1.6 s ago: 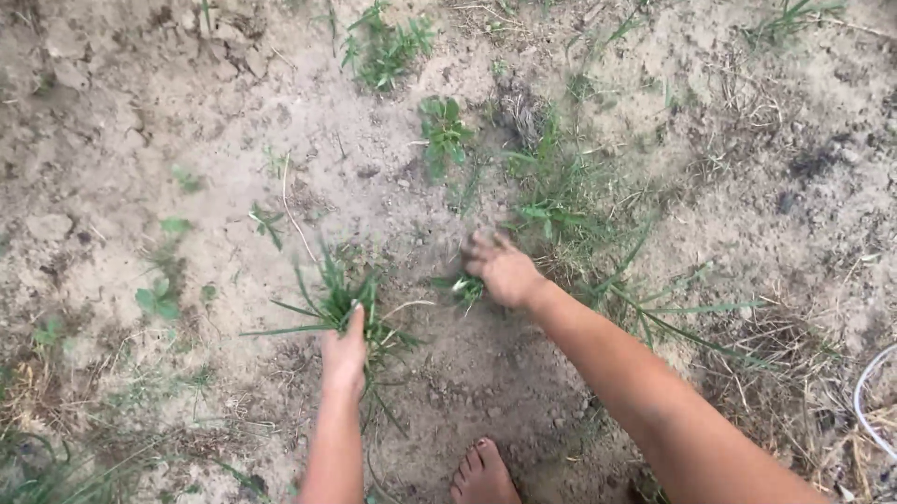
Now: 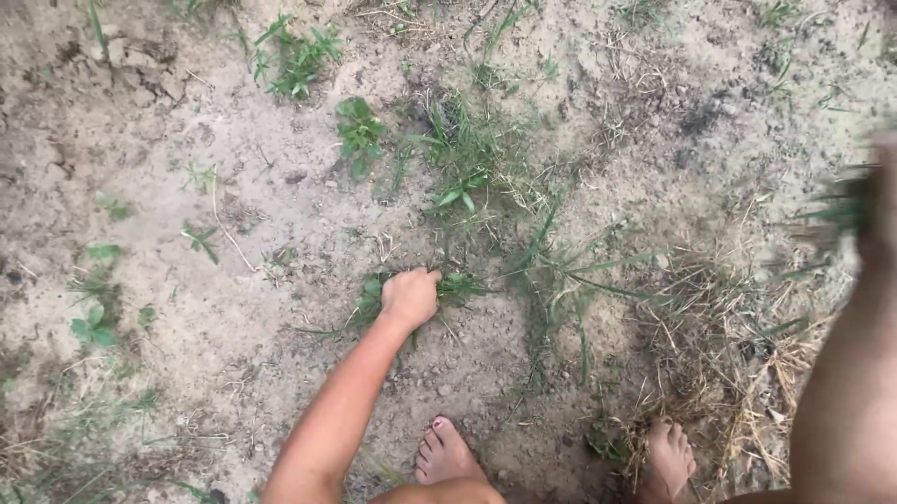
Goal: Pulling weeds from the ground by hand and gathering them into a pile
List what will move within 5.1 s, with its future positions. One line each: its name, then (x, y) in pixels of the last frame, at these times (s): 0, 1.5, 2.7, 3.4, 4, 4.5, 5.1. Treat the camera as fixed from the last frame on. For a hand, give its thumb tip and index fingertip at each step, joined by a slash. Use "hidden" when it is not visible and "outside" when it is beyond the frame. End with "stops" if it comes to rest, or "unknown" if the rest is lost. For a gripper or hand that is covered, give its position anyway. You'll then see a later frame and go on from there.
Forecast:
bunch of long green weeds: (399, 295) (250, 297) (392, 269) (249, 313) (407, 347) (284, 320) (125, 353)
clump of grass with white stems: (841, 213) (531, 320) (556, 311) (557, 253) (441, 365) hidden hidden
left hand: (427, 293)/(437, 281) (266, 291)/(249, 280) (392, 263)/(399, 276) (256, 309)/(260, 304) (425, 342)/(431, 357) (263, 306)/(272, 317) (20, 368)/(31, 350)
right hand: (812, 151)/(825, 147) (550, 338)/(556, 339) (568, 310)/(561, 288) (567, 249)/(572, 249) (438, 371)/(450, 356) (452, 329)/(444, 307) (524, 331)/(555, 309)

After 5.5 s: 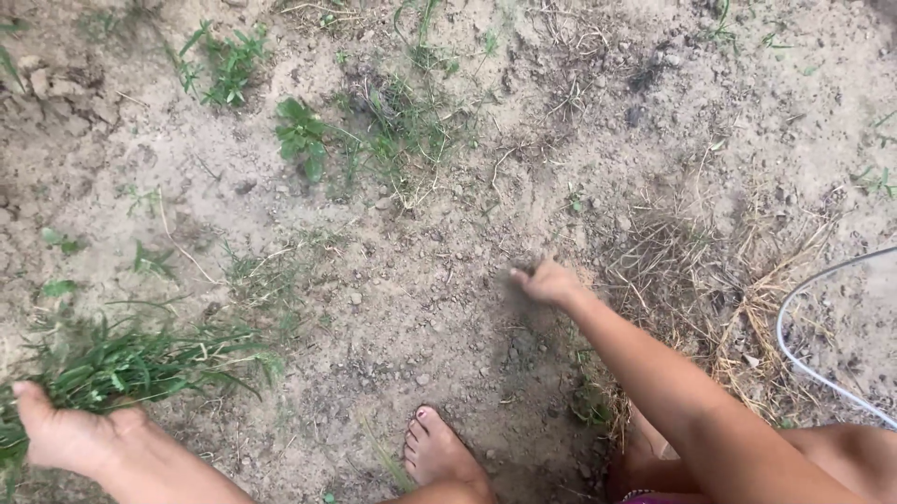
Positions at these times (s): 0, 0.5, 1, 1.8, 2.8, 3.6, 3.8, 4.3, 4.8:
bunch of long green weeds: (119, 367) (121, 362) (129, 364) (140, 376) (196, 373) (306, 329) (298, 318) (333, 232) (349, 223)
tuft of thin grass with pale roots: hidden (451, 314) (493, 272) (500, 229) (417, 220) (408, 323) (439, 206) (492, 222) (487, 419)
small broad-leaved weed: (301, 136) (301, 136) (301, 136) (301, 136) (301, 136) (301, 136) (301, 136) (301, 136) (344, 241)
left hand: (12, 383)/(9, 384) (40, 363)/(52, 361) (51, 357)/(68, 365) (74, 360)/(79, 363) (217, 353)/(209, 349) (319, 313)/(321, 314) (317, 303)/(309, 302) (346, 228)/(329, 218) (381, 211)/(365, 196)
right hand: (520, 273)/(533, 285) (458, 311)/(467, 307) (503, 275)/(514, 274) (498, 227)/(511, 232) (428, 197)/(403, 193) (425, 325)/(422, 310) (471, 218)/(451, 198) (502, 237)/(515, 244) (499, 423)/(504, 411)

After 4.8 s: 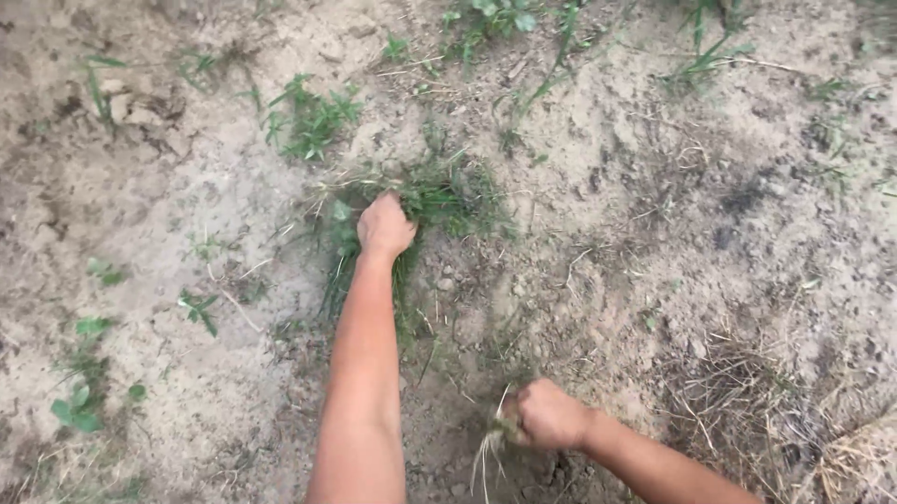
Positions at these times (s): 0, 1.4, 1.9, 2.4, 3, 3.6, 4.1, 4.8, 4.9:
bunch of long green weeds: (381, 224) (406, 343) (408, 348) (402, 351) (398, 351) (393, 357) (398, 348) stops
tuft of thin grass with pale roots: (505, 423) (428, 275) (438, 328) (481, 231) (474, 270) (480, 233) (465, 267) (450, 277) (448, 345)
left hand: (412, 214)/(397, 201) (407, 333)/(404, 333) (410, 340)/(405, 336) (403, 339)/(399, 341) (399, 341)/(396, 339) (395, 344)/(393, 347) (397, 340)/(396, 340) stops
right hand: (516, 427)/(522, 416) (448, 272)/(446, 263) (442, 324)/(454, 311) (497, 229)/(502, 225) (467, 290)/(487, 304) (481, 229)/(499, 220) (466, 270)/(485, 281) (468, 291)/(475, 295) (462, 331)/(476, 333)

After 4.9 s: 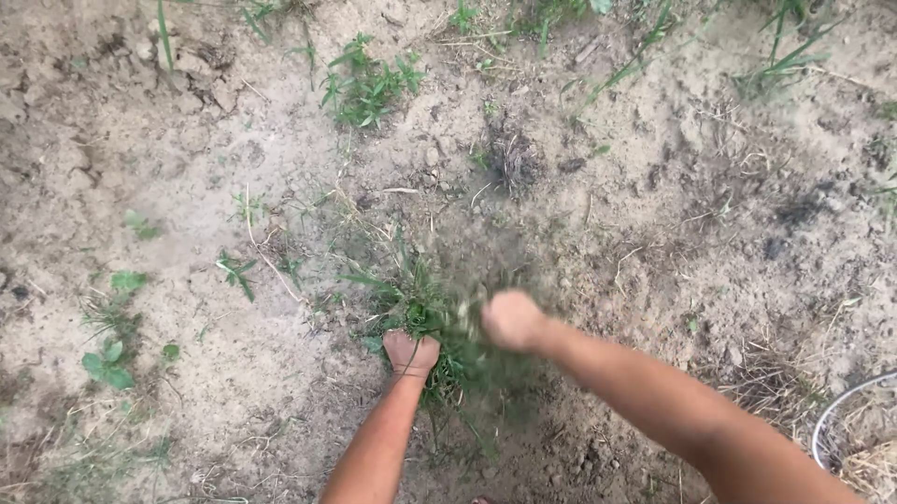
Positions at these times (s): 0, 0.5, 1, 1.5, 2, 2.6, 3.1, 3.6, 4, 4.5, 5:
bunch of long green weeds: (423, 319) (427, 309) (427, 295) (440, 275) (448, 257) (430, 272) (493, 271) (471, 235) (499, 212) (278, 301) outside
tuft of thin grass with pale roots: (479, 322) (495, 249) (498, 285) (541, 295) (599, 284) (642, 215) (742, 141) (589, 157) (515, 161) hidden hidden
left hand: (431, 315)/(428, 311) (431, 308)/(427, 302) (432, 297)/(429, 291) (456, 251)/(434, 230) (464, 242)/(449, 241) (435, 249)/(420, 242) (501, 270)/(484, 248) (481, 219)/(470, 215) (530, 229)/(493, 176) (282, 308)/(233, 305) outside
right hand: (494, 309)/(508, 312) (503, 256)/(520, 252) (516, 282)/(514, 266) (530, 299)/(544, 291) (591, 277)/(607, 290) (635, 216)/(644, 201) (706, 163)/(707, 178) (569, 165)/(568, 161) (522, 162)/(490, 187) (575, 201)/(518, 192) (649, 159)/(610, 144)

